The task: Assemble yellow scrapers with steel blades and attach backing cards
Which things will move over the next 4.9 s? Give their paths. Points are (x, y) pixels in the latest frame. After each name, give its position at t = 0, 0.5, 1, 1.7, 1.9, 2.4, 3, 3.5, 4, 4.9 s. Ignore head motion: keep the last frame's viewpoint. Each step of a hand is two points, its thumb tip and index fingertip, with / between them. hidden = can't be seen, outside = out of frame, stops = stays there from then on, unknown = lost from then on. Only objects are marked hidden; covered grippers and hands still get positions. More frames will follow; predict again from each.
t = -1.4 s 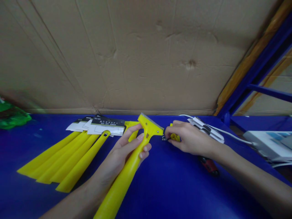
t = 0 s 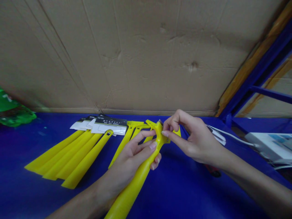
yellow scraper with steel blade: (138, 178) (140, 173) (137, 170) (137, 167) (134, 167) (132, 167) (136, 168) (136, 168) (142, 167) (143, 170)
red and black screwdriver: (210, 167) (210, 167) (210, 167) (214, 134) (209, 138) (207, 139) (206, 135) (202, 132) (207, 135) (208, 135)
small silver screw: (169, 138) (174, 142) (166, 135) (165, 133) (161, 131) (160, 132) (159, 132) (156, 127) (160, 130) (161, 134)
small silver screw: (161, 131) (158, 129) (155, 127) (155, 126) (151, 124) (150, 124) (151, 125) (150, 122) (154, 126) (156, 129)
left hand: (163, 141)/(156, 135) (163, 144)/(160, 137) (156, 138)/(152, 129) (155, 138)/(150, 129) (153, 136)/(146, 127) (150, 135)/(145, 126) (154, 136)/(146, 128) (152, 133)/(144, 126) (157, 136)/(147, 130) (158, 139)/(150, 133)
right hand: (165, 131)/(177, 132) (163, 136)/(167, 121) (177, 121)/(182, 122) (206, 134)/(208, 132) (205, 140)/(201, 135) (205, 143)/(202, 137) (204, 136)/(204, 129) (211, 127)/(204, 129) (214, 121)/(207, 130) (214, 121)/(210, 131)

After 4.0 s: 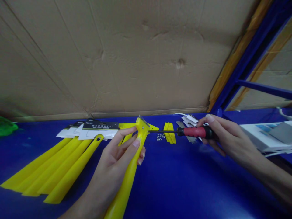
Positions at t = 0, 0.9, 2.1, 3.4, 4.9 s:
right hand: (202, 117)/(197, 126) (202, 117)/(200, 127) (202, 117)/(198, 127) (198, 129)/(195, 125) (192, 135)/(190, 129)

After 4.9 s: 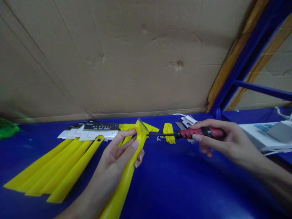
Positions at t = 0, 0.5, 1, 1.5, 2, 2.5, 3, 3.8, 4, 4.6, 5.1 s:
yellow scraper with steel blade: (128, 173) (131, 172) (131, 175) (131, 174) (134, 173) (131, 174) (130, 174) (130, 174) (130, 174) (132, 174) (129, 173)
red and black screwdriver: (192, 133) (199, 129) (199, 130) (197, 130) (197, 128) (194, 131) (193, 129) (193, 129) (193, 127) (195, 131) (191, 129)
small silver screw: (147, 135) (151, 136) (153, 140) hidden hidden hidden hidden hidden hidden hidden hidden
small silver screw: (141, 130) (145, 131) (147, 134) (144, 131) (146, 132) (143, 130) (143, 129) (143, 130) (143, 129) (144, 132) (141, 130)
left hand: (143, 140)/(137, 135) (146, 142)/(140, 135) (147, 143)/(141, 136) (147, 141)/(139, 136) (149, 142)/(140, 135) (148, 141)/(138, 134) (146, 139)/(137, 132) (146, 141)/(138, 134) (148, 141)/(139, 135) (149, 143)/(140, 136) (146, 141)/(138, 135)
right hand: (190, 135)/(188, 129) (200, 125)/(201, 125) (202, 129)/(205, 125) (206, 134)/(206, 127) (208, 116)/(202, 123) (209, 117)/(199, 124) (206, 120)/(198, 123) (205, 121)/(197, 123) (206, 123)/(200, 121) (207, 118)/(197, 124) (204, 127)/(197, 122)

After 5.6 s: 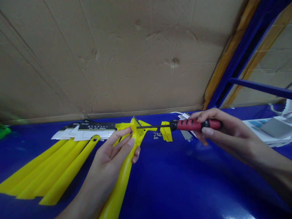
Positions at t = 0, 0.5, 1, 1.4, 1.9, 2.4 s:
red and black screwdriver: (188, 125) (188, 126) (189, 127) (190, 126) (194, 128) (191, 127)
small silver screw: (137, 127) (137, 127) (138, 128) (139, 130) (142, 131) (139, 129)
left hand: (140, 138)/(133, 131) (141, 139)/(133, 133) (139, 138)/(133, 133) (144, 140)/(136, 134) (144, 141)/(137, 136) (143, 139)/(135, 134)
right hand: (200, 126)/(196, 120) (198, 126)/(196, 123) (200, 117)/(195, 123) (204, 115)/(198, 122) (202, 113)/(198, 124) (203, 116)/(196, 124)

